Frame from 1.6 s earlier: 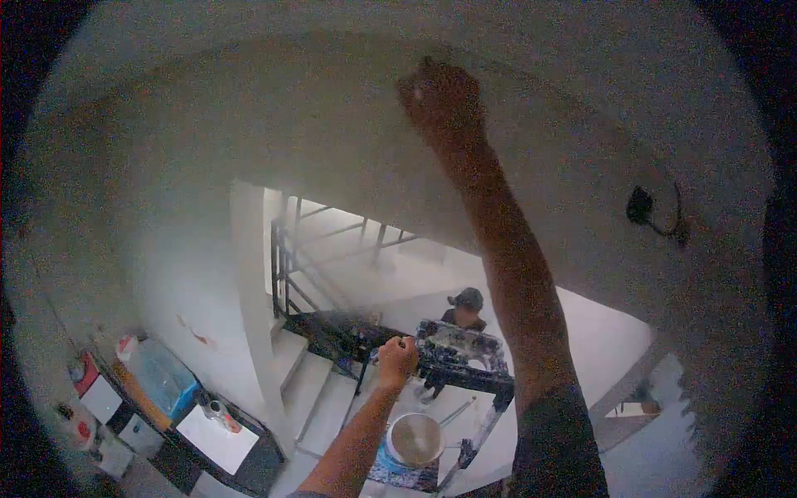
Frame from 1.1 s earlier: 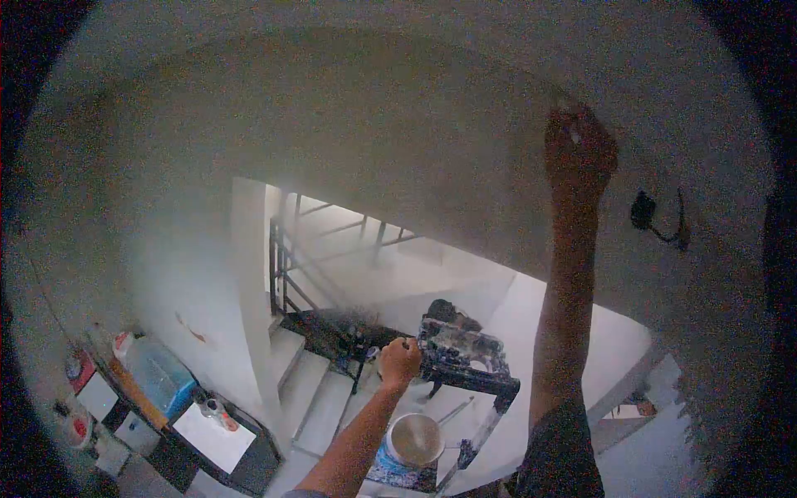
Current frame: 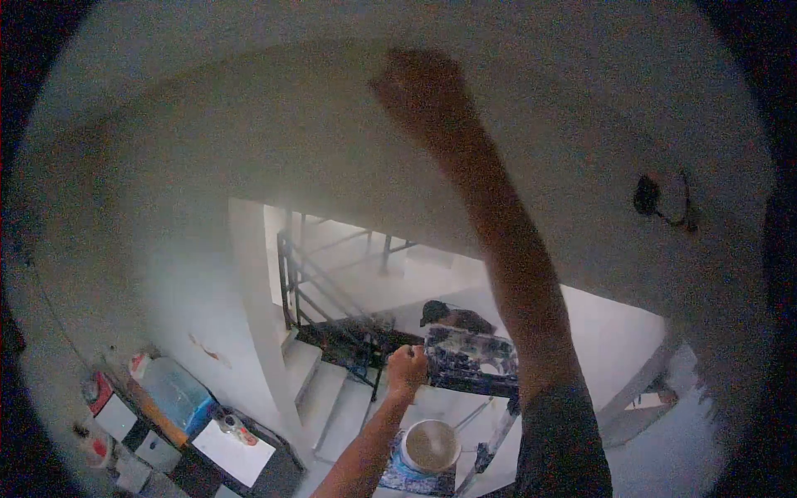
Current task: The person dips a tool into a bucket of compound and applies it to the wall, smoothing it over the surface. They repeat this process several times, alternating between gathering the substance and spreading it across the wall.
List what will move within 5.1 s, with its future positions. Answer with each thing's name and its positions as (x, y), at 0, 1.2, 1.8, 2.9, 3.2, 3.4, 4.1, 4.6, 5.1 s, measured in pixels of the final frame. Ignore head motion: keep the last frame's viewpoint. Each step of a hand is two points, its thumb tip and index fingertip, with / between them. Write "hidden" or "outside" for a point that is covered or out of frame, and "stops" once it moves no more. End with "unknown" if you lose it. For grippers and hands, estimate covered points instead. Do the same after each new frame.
white paintbrush: hidden (457, 62) (405, 60) (438, 215) (607, 138) (513, 110) (495, 418) (454, 451) (430, 431)
right hand: (386, 81)/(403, 63) (448, 76)/(462, 65) (386, 87)/(396, 75) (429, 211)/(432, 196) (584, 134)/(589, 124) (502, 118)/(511, 107) (512, 416)/(501, 418) (460, 454)/(457, 452) (429, 440)/(430, 441)

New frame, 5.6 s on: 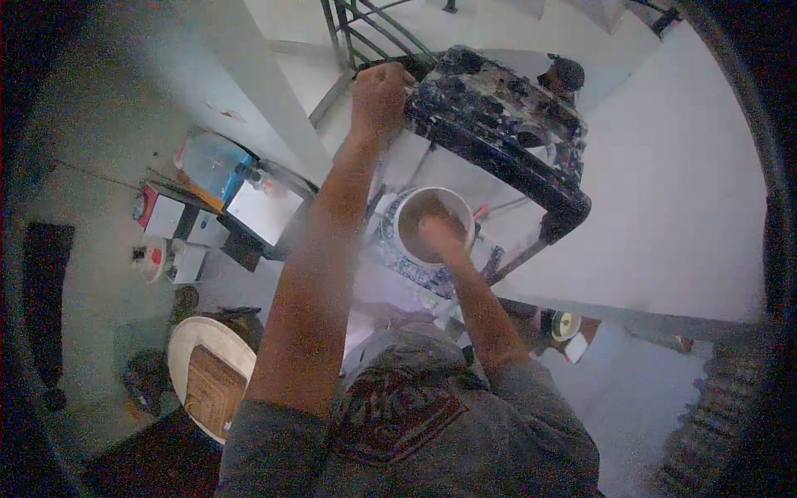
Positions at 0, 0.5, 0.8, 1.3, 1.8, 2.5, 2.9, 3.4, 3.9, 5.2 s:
white paintbrush: (433, 213) (449, 230) (455, 237) (446, 243) (449, 248) (470, 96) hidden hidden hidden hidden
left hand: (396, 69)/(409, 84) (403, 72)/(406, 80) (409, 84)/(406, 78) (409, 80)/(401, 82) (405, 65)/(410, 73) (409, 76)/(398, 58) (405, 72)/(400, 63) (400, 66)/(395, 60) (403, 69)/(399, 66) (404, 65)/(401, 68)
right hand: (424, 227)/(427, 225) (470, 244)/(460, 244) (468, 261)/(462, 257) (446, 279)/(453, 269) (461, 285)/(455, 274) (492, 225)/(494, 169) unknown

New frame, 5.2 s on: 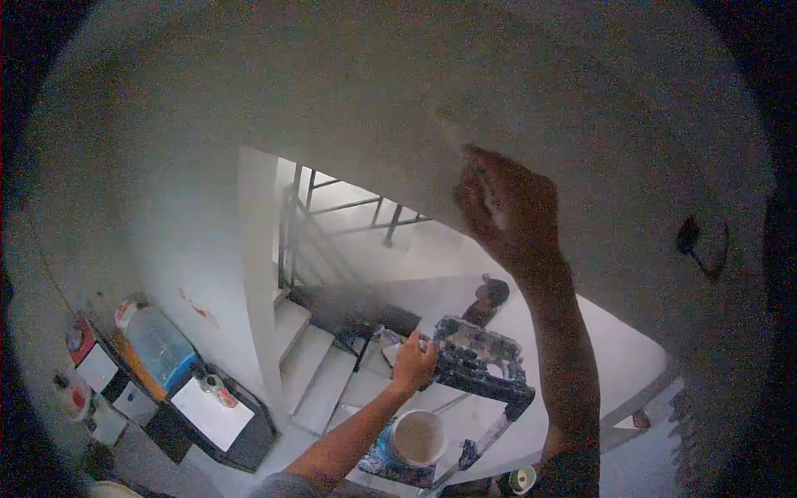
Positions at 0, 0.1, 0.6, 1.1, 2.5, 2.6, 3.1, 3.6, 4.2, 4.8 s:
white paintbrush: (464, 152) (445, 187) (428, 194) (505, 41) (448, 77) (496, 41) (462, 23) (480, 56) (499, 101) (516, 41)
right hand: (454, 199)/(459, 168) (442, 219)/(447, 193) (431, 222)/(436, 199) (495, 59)/(506, 33) (444, 86)/(457, 63) (467, 66)/(484, 48) (452, 52)/(458, 24) (437, 43)/(448, 30) (477, 103)/(495, 87) (500, 66)/(513, 38)

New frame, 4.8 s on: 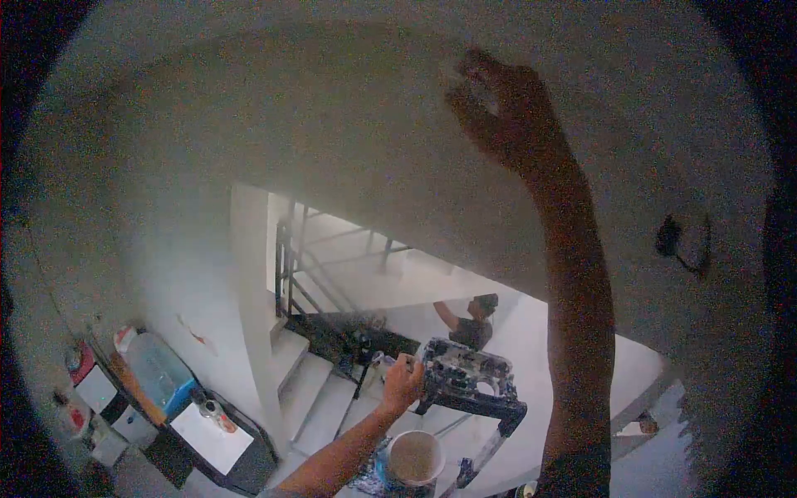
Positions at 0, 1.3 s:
white paintbrush: (466, 77) (457, 114)
right hand: (452, 104)/(464, 74) (438, 129)/(436, 123)

